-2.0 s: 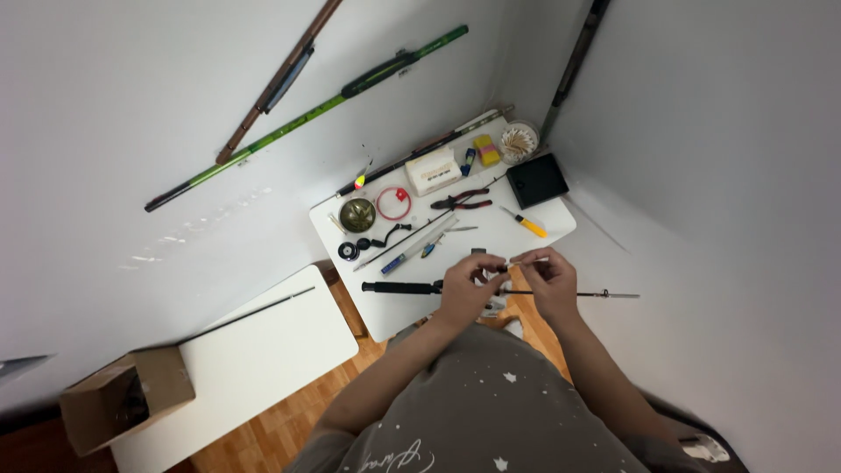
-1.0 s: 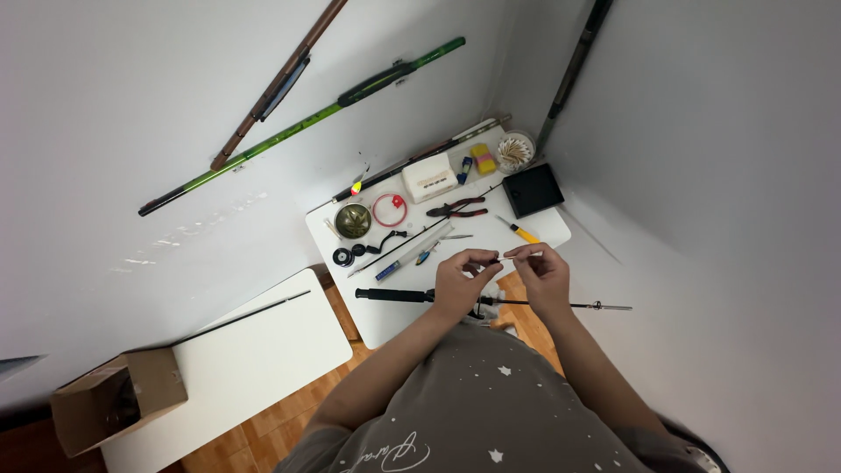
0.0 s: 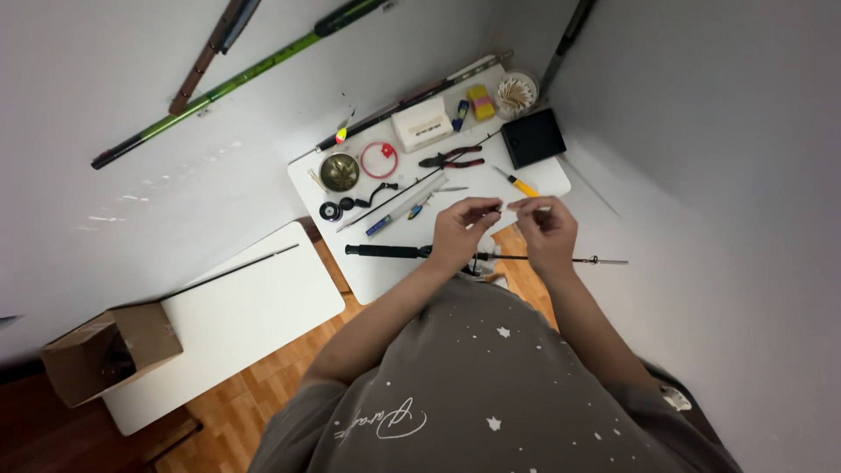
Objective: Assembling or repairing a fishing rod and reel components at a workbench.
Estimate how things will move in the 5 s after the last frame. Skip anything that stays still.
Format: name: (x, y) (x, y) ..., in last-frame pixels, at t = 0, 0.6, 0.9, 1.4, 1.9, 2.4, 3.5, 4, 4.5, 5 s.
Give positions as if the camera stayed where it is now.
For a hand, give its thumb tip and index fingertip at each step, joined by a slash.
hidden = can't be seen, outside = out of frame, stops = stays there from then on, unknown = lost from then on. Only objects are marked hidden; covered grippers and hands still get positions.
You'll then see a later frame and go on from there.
cotton swab: (522, 208) (518, 200) (520, 205) (515, 209) (517, 203) (508, 214) (512, 198) (509, 196) (526, 198) (522, 206)
small black reel cap: (495, 210) (493, 207) (491, 206) (496, 211) (489, 205) (485, 209) (488, 202) (486, 207) (430, 189) (435, 224)
left hand: (496, 217)/(494, 204) (489, 213)/(494, 197) (493, 215)/(487, 187) (499, 218)/(487, 194) (494, 215)/(484, 199) (491, 215)/(470, 201) (492, 213)/(486, 195) (492, 215)/(483, 201) (434, 195)/(428, 182) (432, 230)/(436, 220)
right hand: (520, 214)/(526, 210) (521, 202)/(526, 203) (516, 207)/(522, 208) (513, 211)/(516, 212) (517, 205)/(521, 206) (503, 217)/(505, 216) (515, 199)/(517, 202) (520, 196)/(525, 197) (526, 198)/(531, 195) (522, 206)/(525, 203)

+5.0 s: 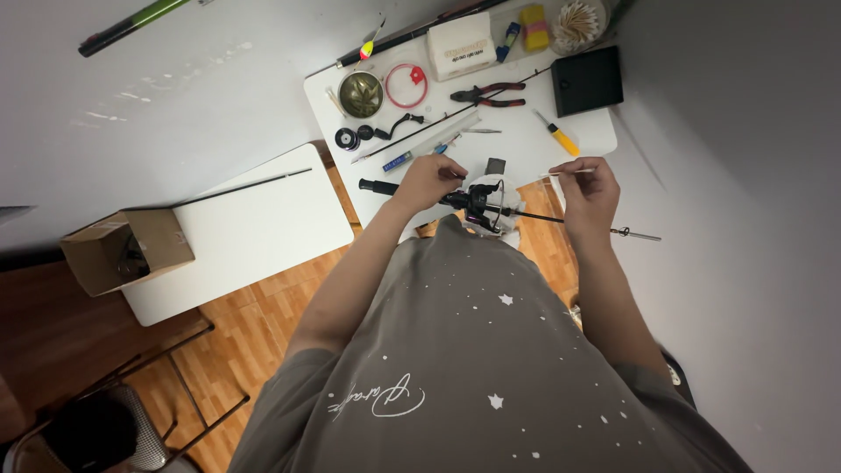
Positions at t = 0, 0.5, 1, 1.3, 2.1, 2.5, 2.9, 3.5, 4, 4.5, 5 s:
cotton swab: (564, 172) (564, 177) (565, 177) (567, 176) (598, 194) (604, 212) (599, 210) (555, 146) (536, 146) (556, 160) (558, 152)
black reel crank handle: (398, 124) (398, 124) (398, 124) (398, 124) (407, 111) (415, 118) (421, 97) (492, 132) (511, 149) (520, 158) (523, 158)
left hand: (458, 183)/(463, 173) (455, 187)/(465, 180) (453, 184)/(460, 184) (454, 181)/(462, 181) (400, 118)/(404, 112) (400, 120)/(403, 112) (411, 105)/(414, 96) (490, 136)/(494, 117) (498, 152)/(520, 131) (517, 156)/(531, 137) (521, 153)/(533, 139)
right hand: (564, 172)/(569, 169) (564, 177)/(569, 173) (564, 176)/(569, 173) (568, 176)/(573, 173) (594, 194)/(602, 190) (602, 211)/(610, 211) (595, 209)/(604, 208) (548, 151)/(549, 137) (536, 153)/(538, 143) (552, 161)/(555, 154) (556, 160)/(560, 152)

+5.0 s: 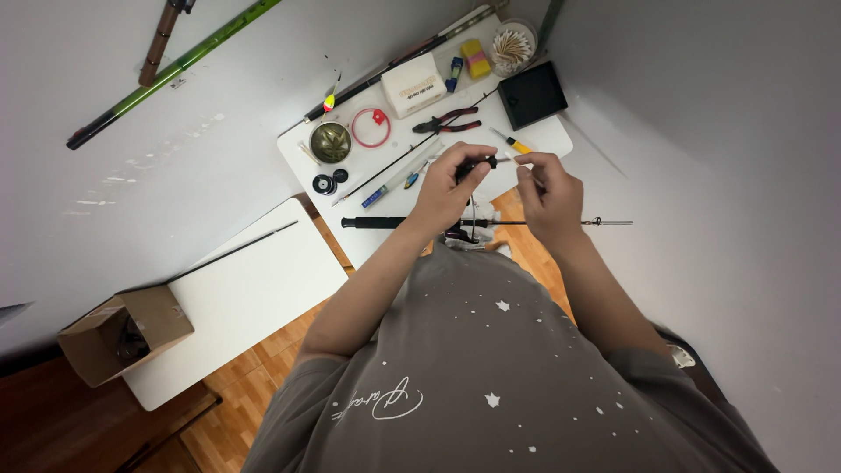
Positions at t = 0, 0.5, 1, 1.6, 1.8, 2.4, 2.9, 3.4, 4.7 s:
left hand: (487, 168)/(495, 154) (493, 170)/(489, 146) (478, 163)/(477, 151) (484, 168)/(487, 164) (482, 167)/(483, 161) (485, 170)/(481, 160) (474, 164)/(476, 154) (483, 173)/(485, 138) (478, 172)/(485, 155)

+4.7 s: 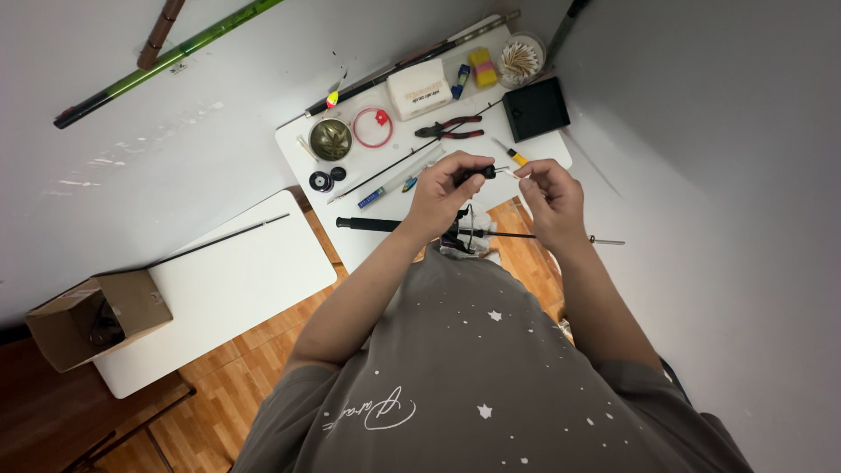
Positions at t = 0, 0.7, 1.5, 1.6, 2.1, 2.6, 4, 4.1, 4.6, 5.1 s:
cotton swab: (518, 177) (512, 176) (514, 165) (518, 165) (512, 175) (507, 174) (501, 184) (503, 182) (517, 179) (515, 171)
black reel crank handle: (473, 173) (473, 175) (472, 175) (473, 174) (474, 163) (481, 166) (482, 186) (481, 186) (492, 180) (492, 180)
left hand: (482, 180)/(491, 163) (483, 181)/(486, 166) (485, 176)/(483, 165) (486, 176)/(484, 164) (483, 167)/(483, 154) (480, 166)/(488, 149) (473, 182)/(502, 163) (472, 181)/(500, 160) (493, 184)/(499, 147) (495, 186)/(499, 150)
right hand: (523, 181)/(520, 177) (515, 181)/(514, 175) (518, 177)/(519, 170) (521, 173)/(522, 166) (514, 181)/(514, 173) (510, 182)/(512, 173) (507, 190)/(507, 184) (510, 190)/(511, 185) (518, 181)/(519, 176) (519, 177)/(520, 172)

